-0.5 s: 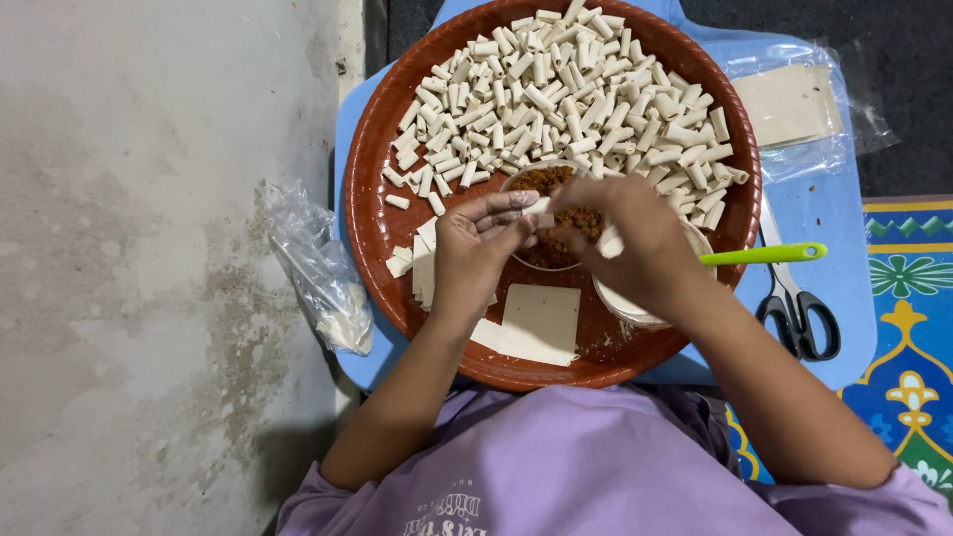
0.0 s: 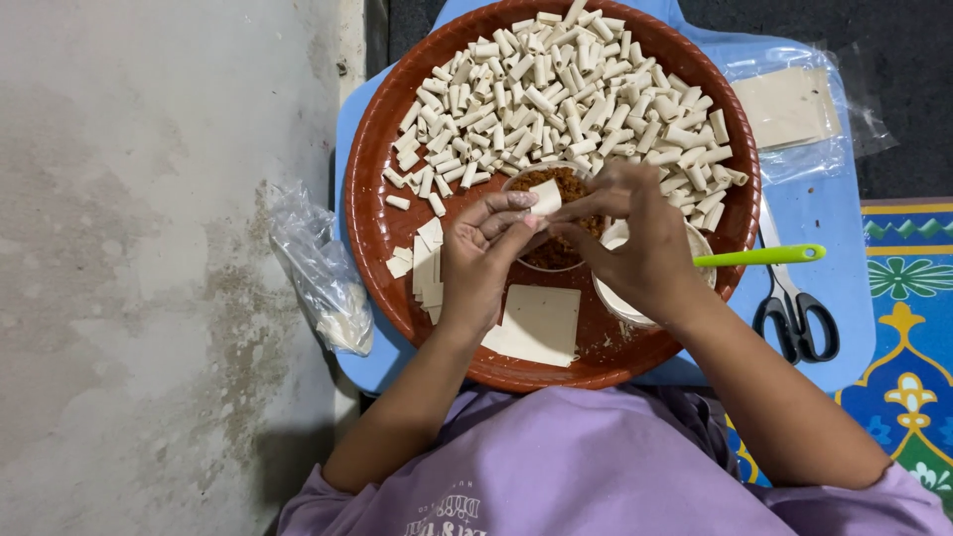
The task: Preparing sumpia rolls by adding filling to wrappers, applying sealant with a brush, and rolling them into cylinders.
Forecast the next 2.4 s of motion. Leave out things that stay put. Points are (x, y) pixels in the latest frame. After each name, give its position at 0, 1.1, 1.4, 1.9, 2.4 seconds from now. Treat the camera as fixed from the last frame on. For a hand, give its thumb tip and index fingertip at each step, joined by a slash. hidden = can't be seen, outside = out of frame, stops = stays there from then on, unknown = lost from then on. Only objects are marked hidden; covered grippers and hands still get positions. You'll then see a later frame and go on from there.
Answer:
left hand: (532, 216)/(526, 201) (528, 211)/(521, 196) (547, 224)/(521, 187) (531, 212)/(509, 184) (543, 223)/(505, 180)
right hand: (560, 224)/(577, 195) (560, 224)/(579, 216) (564, 225)/(638, 135) (559, 219)/(570, 212) (562, 215)/(635, 136)

